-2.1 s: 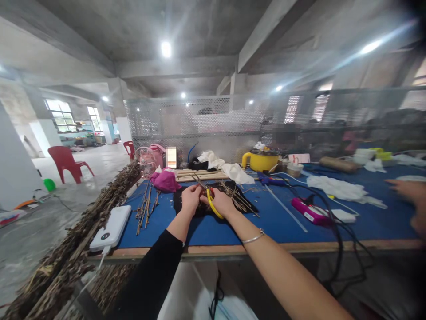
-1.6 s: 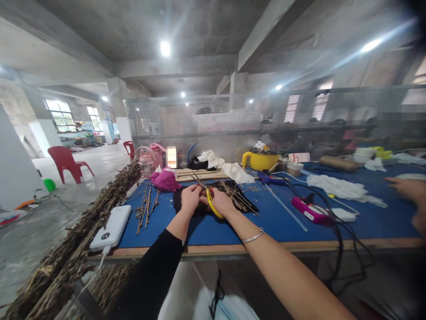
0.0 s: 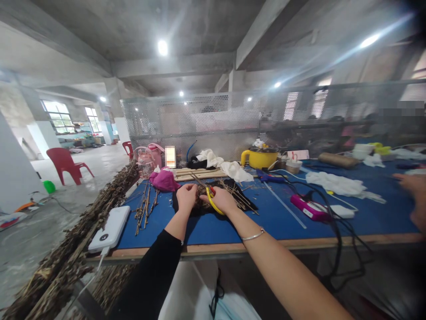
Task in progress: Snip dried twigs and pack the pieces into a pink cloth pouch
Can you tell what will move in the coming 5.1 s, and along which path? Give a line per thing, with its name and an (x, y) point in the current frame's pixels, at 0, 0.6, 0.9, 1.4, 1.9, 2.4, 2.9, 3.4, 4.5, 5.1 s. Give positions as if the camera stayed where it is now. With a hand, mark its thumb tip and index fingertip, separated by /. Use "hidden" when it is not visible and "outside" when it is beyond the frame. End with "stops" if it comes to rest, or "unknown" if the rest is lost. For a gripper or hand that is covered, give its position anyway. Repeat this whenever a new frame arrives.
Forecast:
yellow-handled scissors: (207, 190) (206, 192) (206, 192) (206, 193) (206, 193) (234, 178) (234, 177) hidden (220, 181) (224, 187)
long dried twig with buds: hidden hidden hidden hidden hidden hidden hidden hidden (201, 186) (202, 195)
left hand: (196, 186)/(196, 186) (195, 188)/(200, 189) (194, 188)/(197, 192) (195, 188)/(197, 193) (194, 189)/(196, 194) (195, 188)/(194, 190) (196, 189)/(196, 191) (213, 188)/(216, 196) (202, 182)/(204, 184) (203, 190)/(206, 193)
right hand: (201, 197)/(211, 195) (200, 202)/(209, 193) (200, 202)/(209, 192) (199, 200)/(209, 195) (202, 201)/(209, 199) (232, 189)/(236, 185) (232, 189)/(234, 187) unknown

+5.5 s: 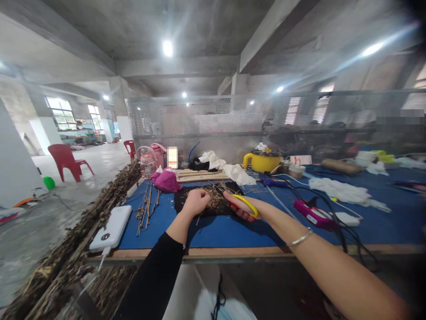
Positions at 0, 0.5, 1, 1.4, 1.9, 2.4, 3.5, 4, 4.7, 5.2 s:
yellow-handled scissors: (234, 196) (236, 201) (229, 190) (215, 184) (217, 188) (220, 187) (220, 188) (218, 189) (222, 187) (217, 190)
long dried twig with buds: (204, 203) (207, 208) (212, 199) (204, 191) (205, 188) (203, 192) (203, 188) (201, 191) stops
left hand: (208, 197)/(209, 202) (210, 203)/(210, 208) (210, 190)/(211, 193) (206, 185)/(206, 187) (210, 185)/(209, 188) (204, 184)/(206, 189) (201, 182)/(203, 184) (202, 184)/(201, 189) (203, 188)/(204, 190) (200, 182)/(203, 185)
right hand: (223, 192)/(236, 209) (224, 198)/(239, 213) (221, 194)/(234, 202) (206, 190)/(212, 195) (207, 198)/(213, 199) (210, 199)/(214, 200) (212, 200)/(215, 199) (211, 201)/(214, 202) (213, 197)/(217, 198) (211, 202)/(215, 200)

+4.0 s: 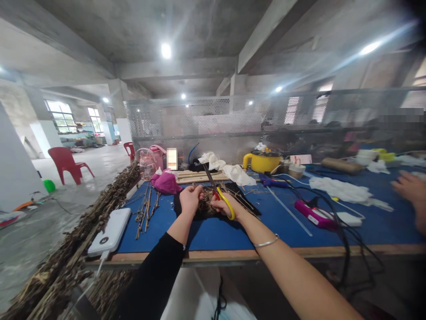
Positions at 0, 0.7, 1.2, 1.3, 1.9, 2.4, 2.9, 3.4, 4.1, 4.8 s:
long dried twig with buds: (200, 193) (201, 193) (201, 193) (202, 193) (207, 194) (208, 195) (207, 198) (209, 199) (210, 201) (210, 202)
left hand: (201, 185)/(201, 191) (203, 189)/(203, 192) (200, 183)/(202, 187) (202, 184)/(204, 187) (207, 189)/(208, 193) (210, 190)/(211, 193) (209, 189)/(208, 191) (212, 192)/(209, 190) stops
right hand: (211, 203)/(214, 204) (213, 198)/(217, 200) (211, 203)/(215, 202) (211, 203)/(215, 202) (211, 200)/(216, 200) (208, 201)/(213, 203) (214, 193)/(221, 197) (209, 196)/(216, 193) (206, 198)/(214, 193) (206, 199)/(216, 194)

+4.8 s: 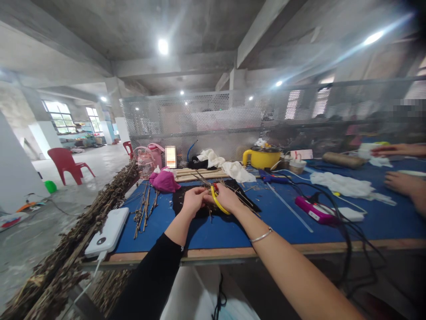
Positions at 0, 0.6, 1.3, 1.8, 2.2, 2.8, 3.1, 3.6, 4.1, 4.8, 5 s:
long dried twig with buds: (208, 200) (207, 198) (206, 197) (205, 196) (205, 195) (202, 195) (203, 193) stops

